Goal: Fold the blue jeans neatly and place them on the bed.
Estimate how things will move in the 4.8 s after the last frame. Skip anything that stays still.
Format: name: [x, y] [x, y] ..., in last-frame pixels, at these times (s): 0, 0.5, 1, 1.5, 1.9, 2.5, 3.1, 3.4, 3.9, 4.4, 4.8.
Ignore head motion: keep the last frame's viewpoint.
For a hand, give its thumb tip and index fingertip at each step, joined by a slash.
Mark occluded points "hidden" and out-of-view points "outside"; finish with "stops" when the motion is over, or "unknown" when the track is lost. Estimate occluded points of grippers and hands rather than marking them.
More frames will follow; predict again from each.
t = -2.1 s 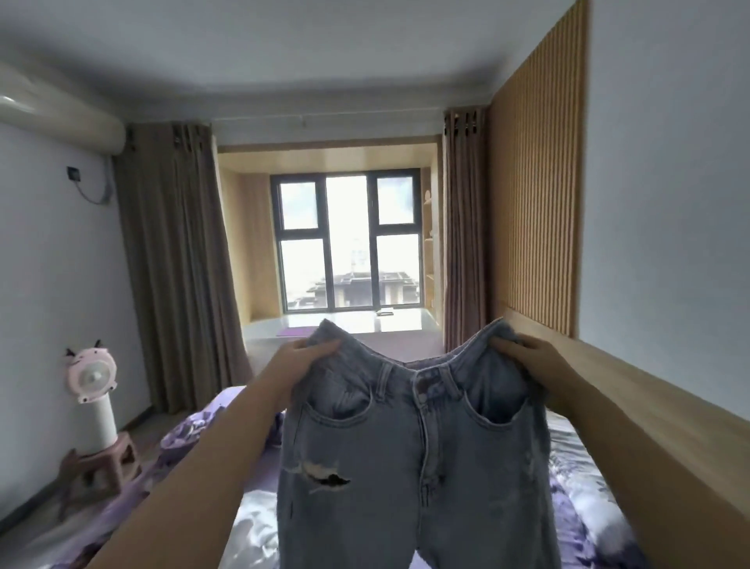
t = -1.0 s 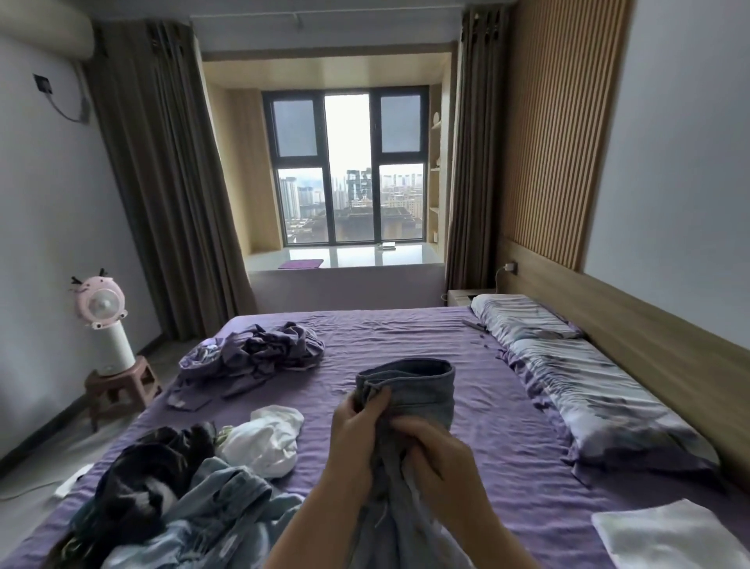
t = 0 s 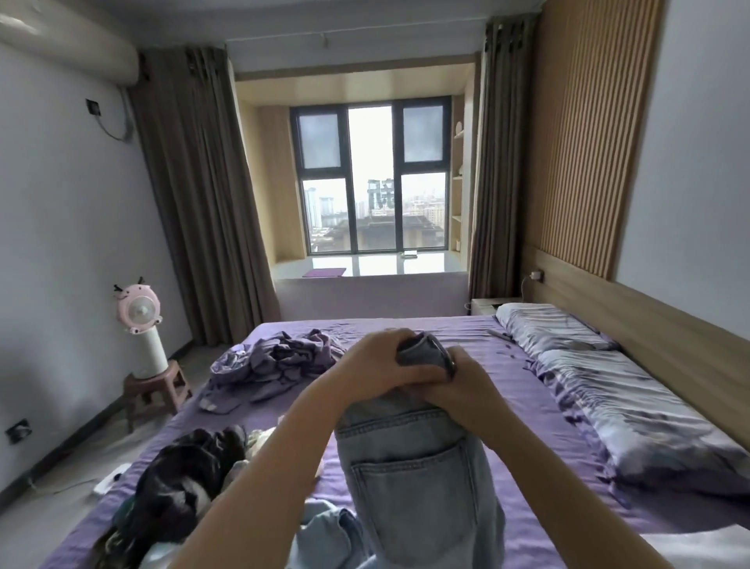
ripped light blue jeans with colorful patch: [420, 481] [372, 504] [376, 514] [396, 476] [453, 434] [552, 410] outside outside outside outside outside
left hand: [445, 367]/[426, 354] [340, 361]/[331, 376] [350, 371]/[329, 340] [348, 317]/[317, 284] [342, 274]/[294, 243] [389, 280]/[349, 266] [286, 506]/[249, 506] [262, 525]/[225, 524] outside/[312, 536] [383, 554]/[377, 526] [417, 566]/[404, 538]
right hand: [404, 384]/[425, 360] [386, 453]/[397, 448] [405, 481]/[413, 463] [452, 450]/[448, 432] [492, 383]/[487, 363] [590, 328]/[583, 308] [406, 523]/[403, 519] [366, 531]/[358, 526] [366, 547]/[378, 518] outside/[426, 559] outside

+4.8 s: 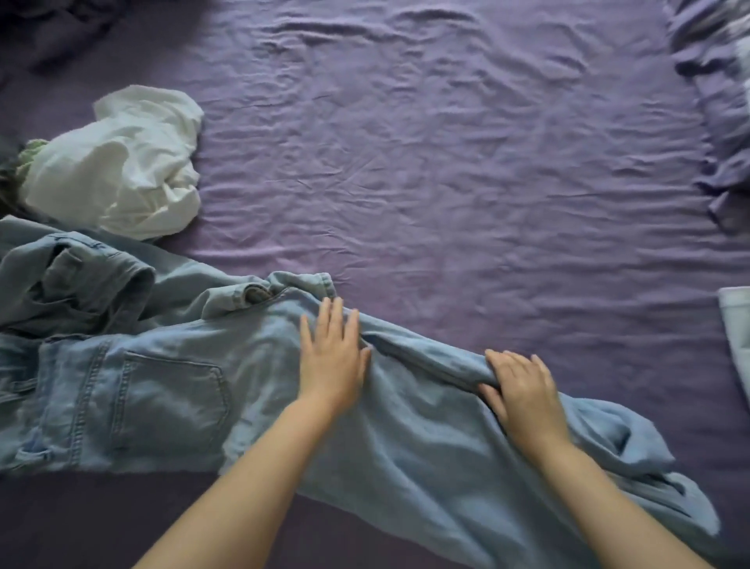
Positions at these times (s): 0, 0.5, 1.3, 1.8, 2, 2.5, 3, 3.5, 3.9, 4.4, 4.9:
ripped light blue jeans with colorful patch: [393, 428] [427, 434] [379, 401] [407, 362] [418, 373] [447, 367] [499, 349] [477, 378] [461, 399] [446, 405] [428, 380]
left hand: [372, 357]/[353, 316] [451, 304]/[450, 301] [579, 318]/[568, 312] [587, 308]/[578, 310] [588, 310]/[580, 306] [631, 314]/[621, 289] [728, 294]/outside [708, 291]/[709, 273] [663, 431]/[634, 421] [657, 372]/[633, 373] [527, 364]/[530, 323]
right hand: [485, 381]/[492, 360] [527, 334]/[530, 322] [632, 377]/[642, 359] [700, 318]/[702, 303] [699, 352]/[703, 332] [699, 327]/[720, 275] [749, 325]/outside outside [670, 391]/[667, 375] [682, 416]/[683, 417] [622, 332]/[624, 313]

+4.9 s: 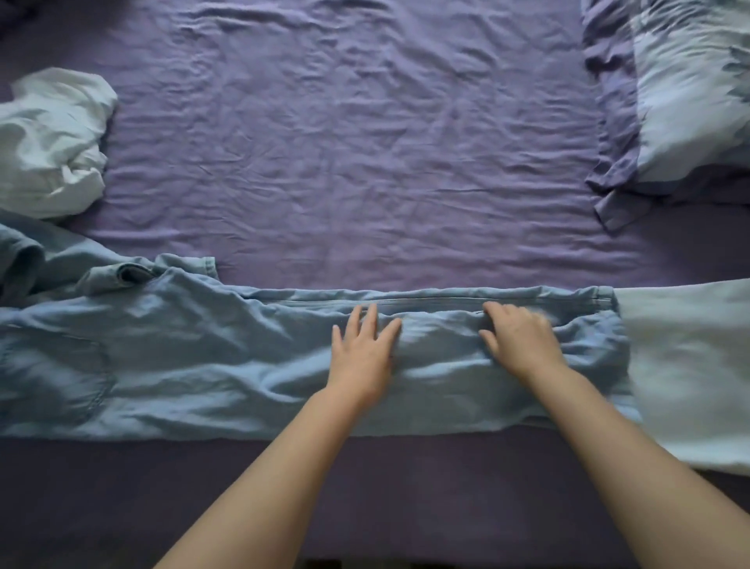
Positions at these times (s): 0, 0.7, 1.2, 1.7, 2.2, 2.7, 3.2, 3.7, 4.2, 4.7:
ripped light blue jeans with colorful patch: [287, 364] [271, 363] [259, 357] [283, 354] [271, 355] [282, 354] [277, 363] [283, 369] [290, 369] [307, 356]
left hand: [386, 353]/[396, 314] [202, 298]/[224, 278] [199, 267]/[203, 254] [359, 346]/[379, 313] [465, 345]/[481, 315] [476, 315]/[484, 297] [504, 435]/[518, 378] [533, 391]/[511, 400] [560, 329]/[572, 298] [593, 306]/[584, 280]
right hand: [484, 326]/[492, 308] [350, 323]/[345, 312] [354, 306]/[351, 287] [474, 332]/[476, 298] [548, 320]/[553, 302] [565, 332]/[569, 321] [585, 408]/[587, 396] [621, 384]/[647, 364] [616, 407]/[639, 385] [609, 407]/[626, 394]

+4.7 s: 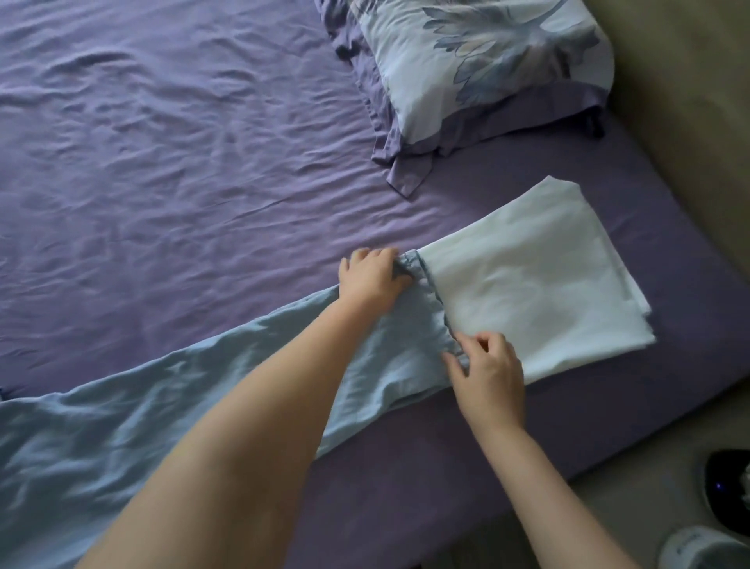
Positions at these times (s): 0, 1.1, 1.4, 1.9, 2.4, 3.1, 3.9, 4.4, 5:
ripped light blue jeans with colorful patch: [88, 463] [112, 456] [111, 462] [116, 462] [33, 489] outside outside [57, 483] [190, 429]
left hand: [405, 272]/[396, 250] [312, 414]/[285, 364] [238, 418]/[200, 367] [81, 464]/[45, 411] outside outside outside outside [86, 466]/[87, 430]
right hand: [449, 359]/[458, 341] [373, 388]/[361, 333] [243, 436]/[216, 375] [81, 494]/[104, 437] outside outside outside [7, 490]/outside [164, 430]/[151, 386]

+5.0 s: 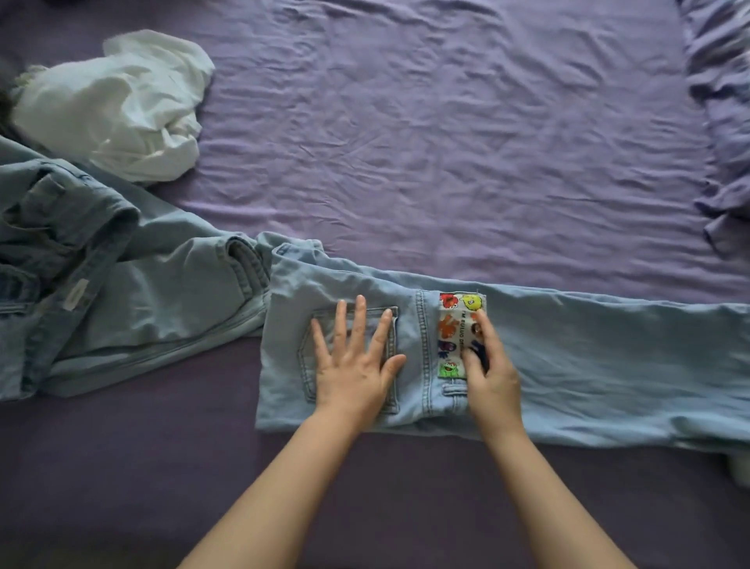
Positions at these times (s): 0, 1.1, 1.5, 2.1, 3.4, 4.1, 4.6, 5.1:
ripped light blue jeans with colorful patch: [504, 364] [494, 365] [487, 381] outside [732, 372] outside outside outside
left hand: [399, 346]/[381, 315] [318, 328]/[284, 276] [317, 314]/[300, 314] [632, 252]/[641, 298] [600, 339]/[563, 297] [572, 286]/[558, 311] outside/[731, 297] outside
right hand: [466, 351]/[477, 309] [388, 353]/[403, 308] [331, 348]/[352, 296] [590, 336]/[627, 256] [724, 362]/outside outside outside outside

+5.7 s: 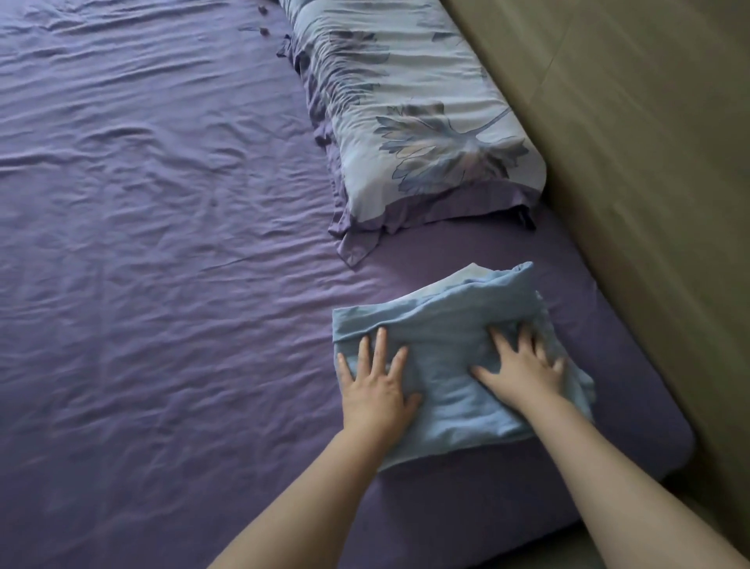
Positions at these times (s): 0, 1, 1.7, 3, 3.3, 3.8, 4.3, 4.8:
ripped light blue jeans with colorful patch: [457, 364] [473, 329] stops
left hand: [419, 386]/[404, 337] outside outside outside outside outside outside outside
right hand: [468, 360]/[493, 318] outside/[53, 549] outside outside outside outside outside outside

